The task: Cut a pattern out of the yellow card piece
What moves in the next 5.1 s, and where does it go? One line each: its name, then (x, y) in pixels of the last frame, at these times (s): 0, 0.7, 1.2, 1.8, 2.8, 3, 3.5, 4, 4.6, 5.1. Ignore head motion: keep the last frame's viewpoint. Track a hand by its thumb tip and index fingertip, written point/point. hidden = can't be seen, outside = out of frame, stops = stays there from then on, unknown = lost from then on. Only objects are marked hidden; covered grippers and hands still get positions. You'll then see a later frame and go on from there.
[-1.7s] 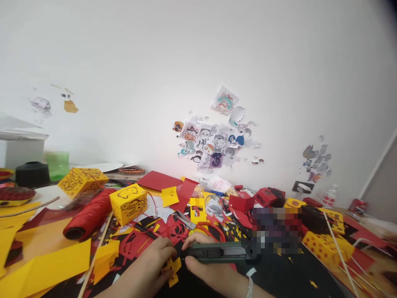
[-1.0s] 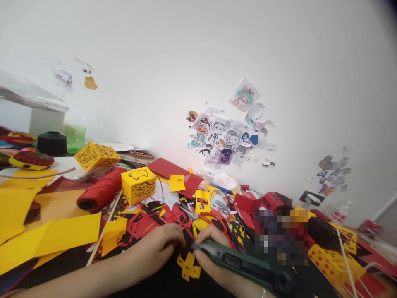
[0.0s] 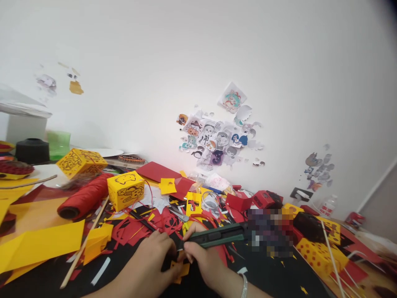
dark green utility knife: (216, 237) (221, 271) (203, 292) outside (206, 285) (206, 285) outside (207, 287) (212, 296) (217, 275)
small cross-shaped yellow card piece: (180, 270) (166, 266) (164, 262) (167, 262) (163, 268) (163, 269) (164, 269) (162, 269) (163, 268) (162, 263)
left hand: (177, 262)/(174, 261) (163, 256)/(163, 266) (160, 261)/(163, 269) (164, 262)/(164, 269) (163, 264)/(165, 269) (162, 264)/(164, 269) (163, 264)/(165, 270) (160, 267)/(164, 270) (163, 263)/(165, 269) (160, 260)/(172, 260)
right hand: (187, 249)/(187, 242) (181, 269)/(176, 261) (175, 278)/(169, 276) (172, 290)/(169, 292) (171, 283)/(166, 281) (171, 283)/(165, 282) (177, 290)/(169, 295) (173, 279)/(167, 277) (176, 282)/(168, 285) (183, 272)/(177, 265)

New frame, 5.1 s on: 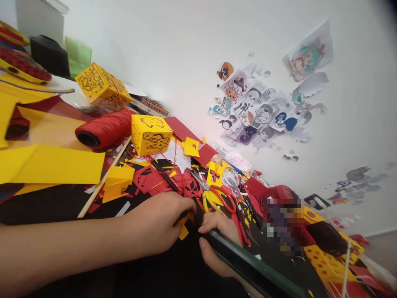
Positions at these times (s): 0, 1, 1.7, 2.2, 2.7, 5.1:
dark green utility knife: (253, 267) (229, 274) (223, 270) (252, 247) (260, 209) (247, 218)
small cross-shaped yellow card piece: (184, 226) (179, 237) (179, 235) (175, 236) (203, 177) (203, 184)
left hand: (181, 221)/(192, 224) (176, 224)/(183, 225) (174, 226)/(184, 224) (168, 224)/(181, 228) (202, 178)/(207, 178) (200, 177)/(195, 182)
right hand: (205, 242)/(202, 235) (194, 245)/(187, 242) (194, 247)/(188, 244) (196, 232)/(195, 224) (217, 191)/(219, 183) (223, 181)/(223, 181)

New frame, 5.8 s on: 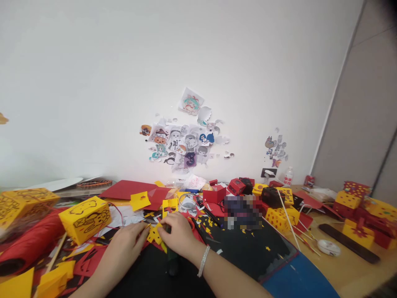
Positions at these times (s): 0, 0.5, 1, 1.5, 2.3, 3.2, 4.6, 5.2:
small cross-shaped yellow card piece: (154, 234) (153, 235) (152, 237) (151, 242) (154, 239) (151, 242) (155, 229) (149, 227)
left hand: (149, 229)/(150, 233) (154, 232)/(155, 234) (153, 237)/(155, 239) (148, 240)/(150, 243) (152, 232)/(151, 242) (149, 238)/(150, 250) (154, 228)/(160, 230) (149, 221)/(153, 225)
right hand: (160, 227)/(159, 230) (158, 232)/(159, 235) (156, 235)/(159, 238) (155, 236)/(159, 239) (159, 231)/(157, 237) (155, 236)/(155, 244) (156, 227)/(156, 238) (153, 232)/(152, 224)

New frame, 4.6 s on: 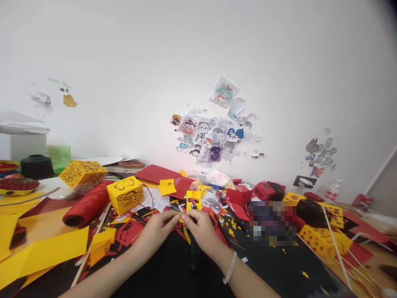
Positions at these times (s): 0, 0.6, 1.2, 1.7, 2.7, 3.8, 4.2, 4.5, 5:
small cross-shaped yellow card piece: (182, 217) (177, 214) (180, 216) (181, 214) (180, 218) (161, 203) (156, 207) stops
left hand: (182, 216)/(186, 218) (178, 208)/(180, 212) (180, 214)/(181, 218) (184, 218)/(183, 216) (183, 218)/(181, 219) (166, 207)/(162, 200) (166, 206)/(163, 199) (160, 210)/(161, 197) (156, 211)/(161, 196)
right hand: (183, 216)/(183, 226) (181, 220)/(179, 211) (181, 220)/(180, 214) (182, 217)/(177, 212) (282, 232)/(270, 222) (276, 232)/(270, 225) stops

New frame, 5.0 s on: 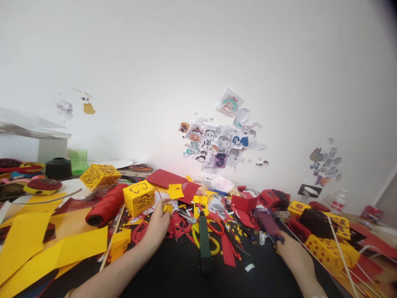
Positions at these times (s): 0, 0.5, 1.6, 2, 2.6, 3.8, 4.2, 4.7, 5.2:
small cross-shaped yellow card piece: (167, 208) (169, 205) (172, 205) (173, 205) (190, 219) (193, 220) (191, 217) (196, 216) (194, 215)
left hand: (168, 214)/(172, 200) (172, 210)/(172, 201) (176, 208)/(172, 201) (176, 209)/(175, 203) (192, 223)/(195, 215) (194, 220)/(192, 210) (193, 216)/(193, 216) (197, 221)/(197, 213) (192, 218)/(193, 215)
right hand: (280, 241)/(275, 234) (281, 240)/(276, 233) (280, 241)/(276, 232) (277, 236)/(274, 227) (194, 222)/(189, 214) (198, 213)/(198, 218) (195, 219)/(192, 212) (196, 214)/(194, 211) (195, 216)/(194, 212)

